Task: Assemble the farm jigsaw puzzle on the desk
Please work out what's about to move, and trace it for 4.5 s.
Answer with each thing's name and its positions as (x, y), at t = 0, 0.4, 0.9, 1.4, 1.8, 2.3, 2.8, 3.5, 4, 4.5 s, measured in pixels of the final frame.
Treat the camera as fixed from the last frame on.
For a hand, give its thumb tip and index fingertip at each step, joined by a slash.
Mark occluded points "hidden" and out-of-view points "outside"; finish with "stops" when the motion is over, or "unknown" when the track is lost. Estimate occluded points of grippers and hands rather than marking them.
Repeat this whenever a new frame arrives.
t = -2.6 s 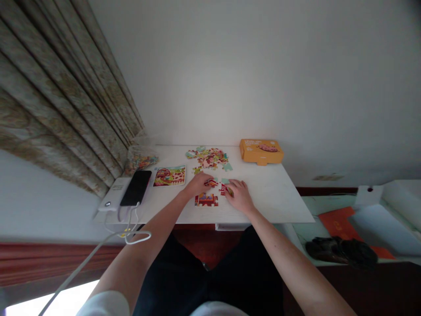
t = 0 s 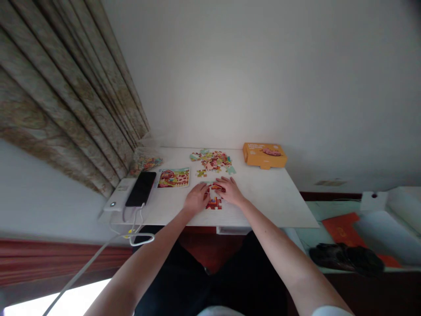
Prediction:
pink and yellow puzzle piece: hidden hidden hidden hidden hidden hidden hidden hidden (223, 150) (244, 179)
left hand: (208, 193)/(211, 188) (208, 193)/(212, 187) (213, 196)/(216, 187) (220, 199)/(222, 188) (221, 199)/(223, 188) (204, 204)/(206, 193) (206, 207)/(209, 197) stops
right hand: (216, 190)/(212, 183) (215, 189)/(212, 185) (228, 194)/(225, 186) (229, 194)/(224, 188) (227, 195)/(224, 188) (230, 192)/(227, 188) (228, 171)/(230, 165) (229, 156)/(229, 155) (221, 155)/(221, 150) (241, 178)/(244, 176)

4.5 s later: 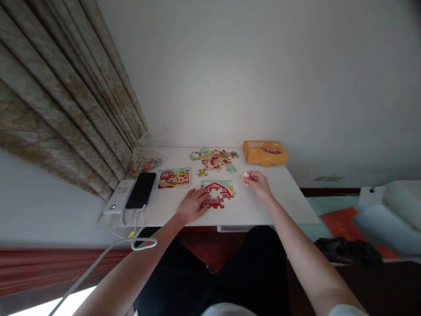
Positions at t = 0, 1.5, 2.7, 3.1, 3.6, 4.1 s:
pink and yellow puzzle piece: (245, 178) (240, 190) (248, 183) stops
left hand: (207, 204)/(211, 197) (227, 201)/(230, 192) (214, 165)/(210, 159) (199, 157)/(193, 150) (188, 155)/(185, 150) (195, 154)/(197, 152)
right hand: (243, 177)/(245, 174) (239, 189)/(240, 189) (249, 186)/(248, 182) stops

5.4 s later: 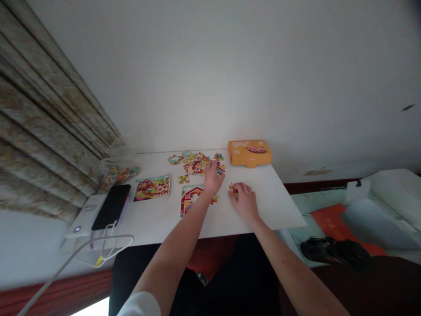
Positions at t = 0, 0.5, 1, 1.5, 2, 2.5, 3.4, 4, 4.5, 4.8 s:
barn window puzzle piece: (220, 170) (206, 207) (204, 208) (206, 209) (205, 207) (199, 203) (196, 199) stops
left hand: (219, 173)/(219, 159) (206, 209)/(204, 192) (203, 210)/(201, 196) (206, 212)/(200, 200) (202, 205)/(201, 204) (198, 205)/(198, 207) (192, 209)/(194, 200) (195, 211)/(198, 201) (202, 213)/(207, 201) (202, 212)/(206, 201)
right hand: (231, 191)/(233, 186) (232, 193)/(232, 189) (209, 206)/(207, 200) (208, 206)/(212, 199) (206, 203)/(211, 193) (206, 207)/(204, 197) (202, 203)/(196, 200) (204, 202)/(196, 200) (236, 191)/(236, 184) (234, 193)/(239, 187)

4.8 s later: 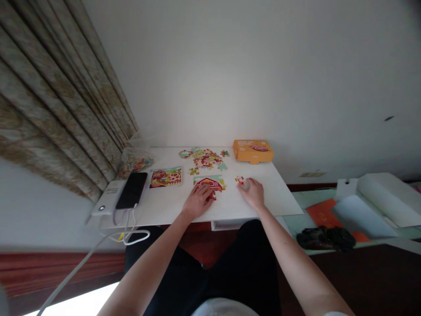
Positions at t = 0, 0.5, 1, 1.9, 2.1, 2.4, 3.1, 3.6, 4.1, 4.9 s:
pink and yellow puzzle piece: (239, 181) (239, 181) (239, 181) (239, 181) (239, 181) (239, 181) (239, 181) (239, 181) (239, 181) (237, 192)
barn door puzzle piece: hidden hidden (200, 163) (208, 162) (218, 164) (224, 187) (219, 195) stops
left hand: (212, 199)/(215, 190) (202, 200)/(204, 192) (198, 198)/(199, 191) (197, 198)/(200, 191) (197, 197)/(200, 191) (201, 197)/(204, 191) (214, 202)/(216, 193) (214, 204)/(220, 194) (215, 204)/(221, 196) (211, 200)/(219, 193)
right hand: (239, 185)/(244, 180) (240, 183)/(240, 181) (198, 175)/(197, 170) (209, 168)/(208, 162) (218, 165)/(220, 162) (226, 185)/(228, 181) (223, 194)/(220, 194) (221, 198)/(220, 194) (232, 189)/(231, 187) (236, 194)/(235, 189)

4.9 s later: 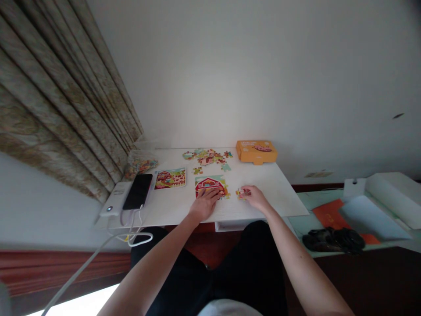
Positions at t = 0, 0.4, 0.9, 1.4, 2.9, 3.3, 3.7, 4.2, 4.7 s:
pink and yellow puzzle piece: (241, 192) (236, 193) (233, 192) (232, 193) (230, 196) stops
left hand: (215, 201)/(223, 194) (214, 202)/(223, 194) (218, 203)/(223, 194) (220, 206)/(225, 196) (194, 163)/(191, 155) (201, 159)/(198, 152) (201, 158)/(200, 153) (202, 157)/(201, 150) (216, 161)/(216, 157)
right hand: (240, 195)/(239, 190) (233, 193)/(232, 190) (233, 194)/(230, 191) (231, 198)/(227, 195) (232, 186)/(233, 182) stops

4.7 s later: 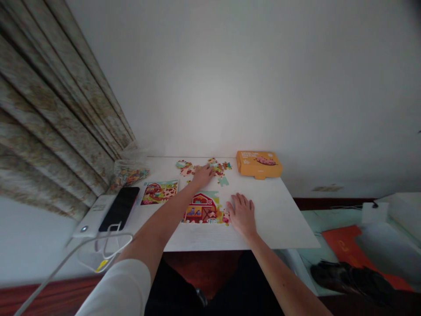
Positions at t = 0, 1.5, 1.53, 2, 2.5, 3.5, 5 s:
yellow-green puzzle piece: hidden (201, 169) (201, 169) (199, 169) (200, 188) (192, 229) (191, 225)
left hand: (213, 173)/(214, 168) (199, 172)/(198, 167) (199, 172)/(198, 167) (196, 169)/(196, 164) (195, 194)/(195, 186) (192, 238)/(192, 223) (187, 230)/(194, 222)
right hand: (229, 203)/(232, 197) (229, 203)/(232, 197) (229, 203)/(232, 197) (229, 202)/(231, 197) (231, 202)/(232, 197) (191, 227)/(199, 228) (207, 212)/(206, 202)

